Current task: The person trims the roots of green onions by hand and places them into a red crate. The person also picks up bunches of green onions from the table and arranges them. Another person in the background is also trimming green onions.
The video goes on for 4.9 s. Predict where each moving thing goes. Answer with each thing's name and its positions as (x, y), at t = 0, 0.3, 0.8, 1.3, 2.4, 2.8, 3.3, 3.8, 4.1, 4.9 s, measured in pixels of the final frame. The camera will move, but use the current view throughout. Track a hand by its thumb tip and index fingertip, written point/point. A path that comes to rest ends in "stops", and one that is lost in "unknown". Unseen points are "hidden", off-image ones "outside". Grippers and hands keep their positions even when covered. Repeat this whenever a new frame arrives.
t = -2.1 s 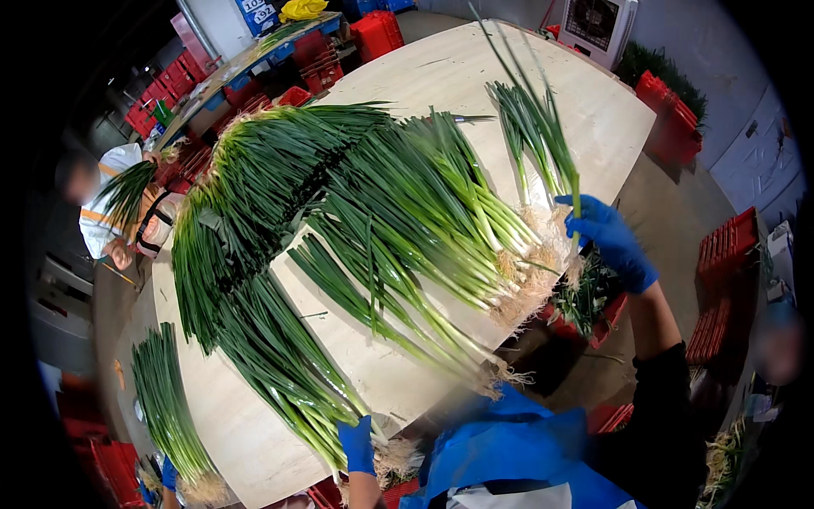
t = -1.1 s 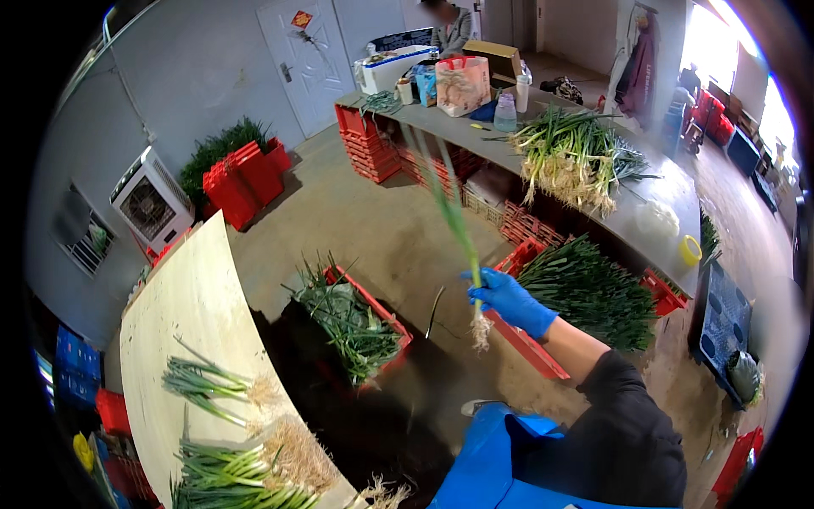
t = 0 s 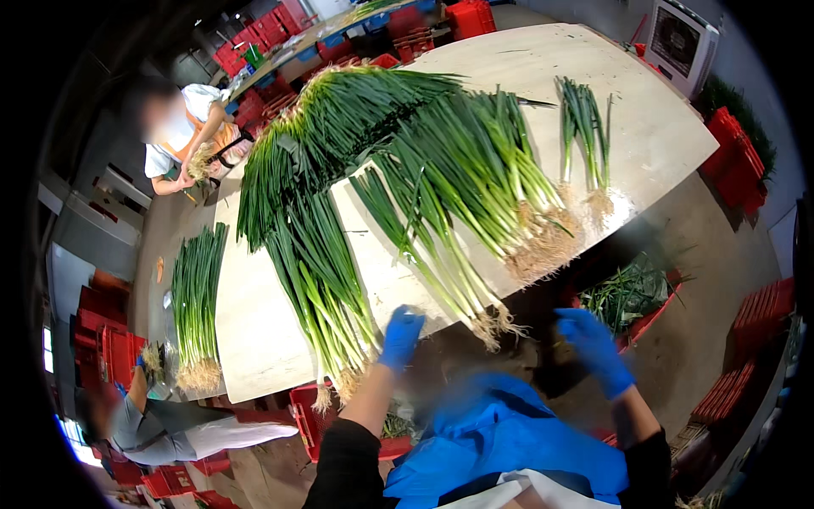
small bunch of green onions: (426, 248) (432, 240) (410, 236) (413, 258) (403, 264) (400, 265) (394, 278) (392, 279) (394, 270) (378, 273)
thin green onion leaf: hidden hidden hidden hidden hidden hidden hidden (417, 243) (414, 278) (570, 230)
left hand: (424, 318)/(408, 305) (455, 305)/(454, 300) (412, 289)/(422, 281) (427, 308)/(424, 296) (422, 316)/(426, 299) (418, 317)/(422, 306) (402, 322)/(409, 309) (402, 323)/(415, 313) (410, 307)/(422, 302) (402, 320)/(401, 313)
right hand: (572, 329)/(570, 310) (471, 300)/(483, 277) (427, 303)/(426, 295) (437, 320)/(439, 325) (597, 185)/(602, 191) (502, 261)/(498, 260) (407, 293)/(414, 287) (407, 288)/(406, 294) (417, 305)/(415, 312) (576, 260)/(568, 257)

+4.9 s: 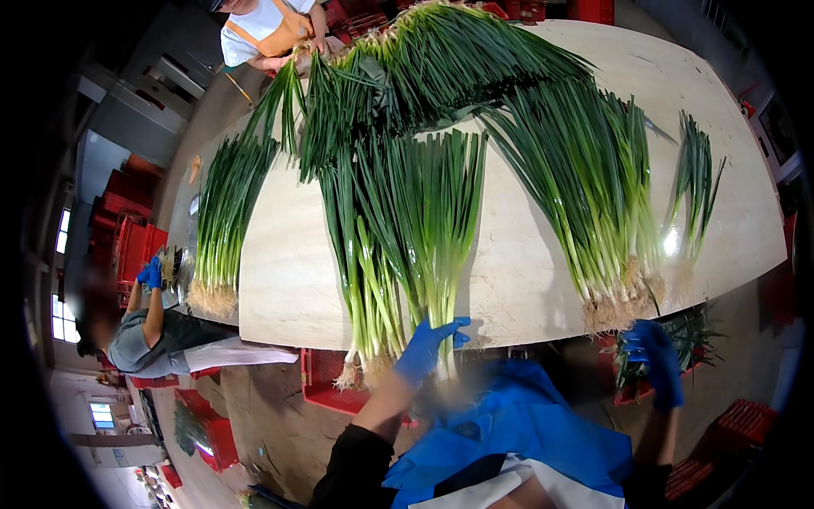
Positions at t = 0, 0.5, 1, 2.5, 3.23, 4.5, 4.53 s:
small bunch of green onions: (439, 255) (429, 266) (387, 223) (400, 222) hidden hidden hidden
bunch of green onions: hidden hidden hidden hidden (545, 193) (509, 229) (509, 231)
left hand: (456, 326)/(454, 311) (452, 355)/(447, 334) (415, 324)/(374, 291) (418, 311)/(383, 282) (470, 304)/(449, 271) (515, 300)/(516, 284) (515, 302)/(515, 283)
right hand: (644, 333)/(637, 323) (442, 277)/(447, 273) (376, 250)/(381, 237) (534, 297)/(535, 286) (551, 255)/(581, 231) (514, 271)/(518, 260) (512, 273)/(513, 259)

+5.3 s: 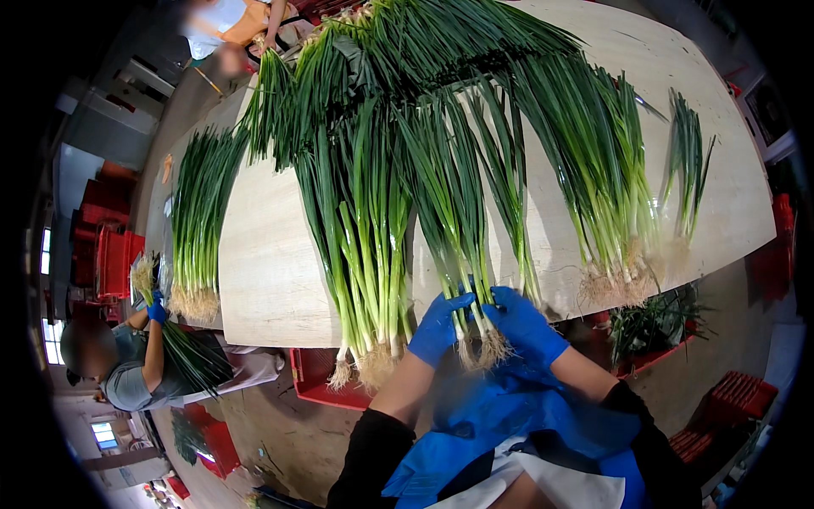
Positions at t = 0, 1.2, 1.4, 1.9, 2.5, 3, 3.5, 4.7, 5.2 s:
bunch of green onions: (454, 232) (451, 240) (458, 236) (464, 243) stops
left hand: (470, 299)/(475, 284) (478, 305)/(483, 291) (481, 305)/(484, 290) (474, 317)/(483, 293) (483, 318)/(488, 295) (497, 296)/(499, 281) (480, 305)/(493, 279) (462, 308)/(467, 292) (481, 308)/(480, 294)
right hand: (488, 304)/(490, 291) (503, 301)/(519, 279) (512, 282)/(526, 259) (503, 317)/(493, 302) (504, 321)/(510, 310) (498, 320)/(498, 313) (519, 317)/(509, 310) (522, 296)/(520, 286) (484, 324)/(479, 313)

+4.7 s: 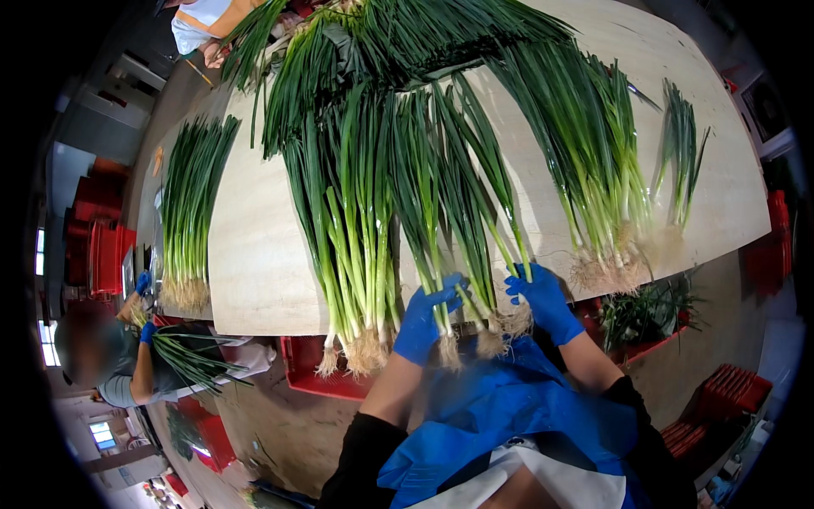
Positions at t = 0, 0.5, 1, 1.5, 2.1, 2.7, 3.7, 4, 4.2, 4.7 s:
bunch of green onions: (460, 227) (457, 228) (453, 223) (437, 251) (452, 278) (455, 278) (378, 253) (339, 234) (341, 238) (346, 231)
left hand: (450, 293)/(456, 277) (470, 293)/(470, 279) (472, 312)/(465, 293) (452, 344)/(439, 322) (440, 373)/(426, 345) (439, 376)/(429, 352) (392, 398)/(402, 361) (359, 315)/(373, 299) stops
right hand: (512, 282)/(510, 271) (473, 309)/(469, 298) (445, 347)/(447, 323) (471, 352)/(471, 336) (484, 243)/(486, 252) (493, 264)/(496, 272) (383, 298)/(369, 280) (350, 243)/(365, 219) (403, 260)/(407, 251) (463, 282)/(461, 279)

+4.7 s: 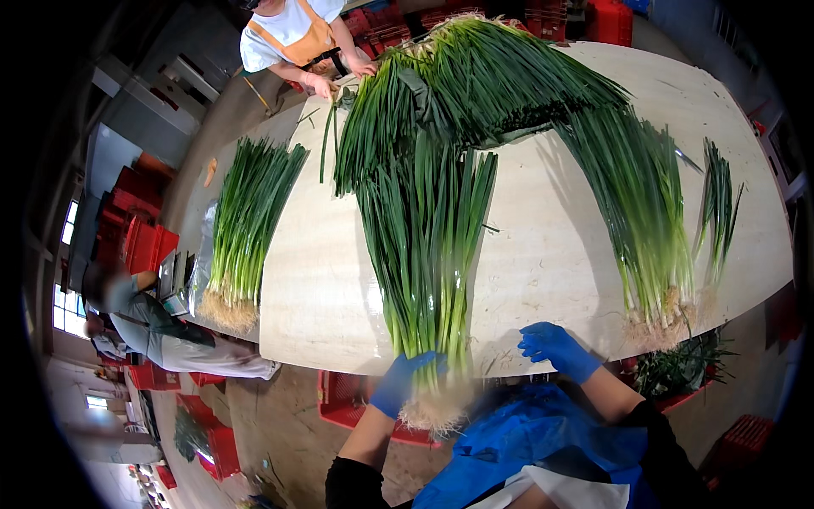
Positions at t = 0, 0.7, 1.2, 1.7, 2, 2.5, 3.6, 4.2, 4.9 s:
bunch of green onions: hidden hidden (631, 217) (625, 219) (612, 220) (590, 225) (545, 226) (504, 248) (494, 261)
loose bunch of green onions: hidden hidden hidden hidden hidden hidden (597, 242) (559, 258) (556, 270)
left hand: (429, 357)/(438, 348) (439, 345)/(418, 313) (633, 283)/(616, 266) (638, 269)/(622, 257) (614, 269)/(612, 268) (550, 282)/(567, 283) (543, 310)/(542, 307) (521, 323)/(526, 310) (515, 347)/(519, 330)
right hand: (528, 338)/(524, 335) (641, 294)/(660, 268) (645, 297)/(668, 269) (665, 283)/(683, 259) (629, 286)/(649, 265) (561, 323)/(577, 282) (581, 298)/(589, 279) (531, 323)/(541, 314) (521, 337)/(518, 334)

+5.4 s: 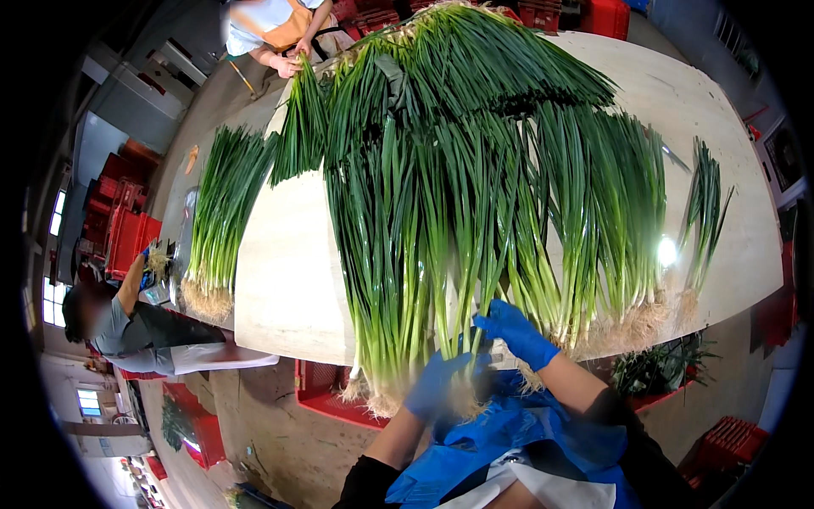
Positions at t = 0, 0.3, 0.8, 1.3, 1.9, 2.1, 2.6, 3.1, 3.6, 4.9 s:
bunch of green onions: (464, 267) (463, 274) (472, 283) (464, 289) (467, 292) (463, 292) (461, 276) (462, 268) (447, 282) (424, 266)
left hand: (470, 361)/(475, 350) (469, 370)/(466, 356) (451, 372)/(449, 359) (457, 374)/(455, 362) (466, 368)/(459, 358) (456, 363)/(455, 353) (477, 341)/(450, 328) (475, 343)/(444, 322) (446, 373)/(453, 355) (423, 334)/(410, 306)
right hand: (478, 320)/(479, 313) (461, 304)/(454, 298) (466, 300)/(467, 288) (454, 287)/(463, 291) (456, 286)/(460, 288) (466, 290)/(462, 290) (614, 327)/(596, 328) (716, 338)/(722, 333) (501, 330)/(494, 315) (535, 302)/(544, 280)

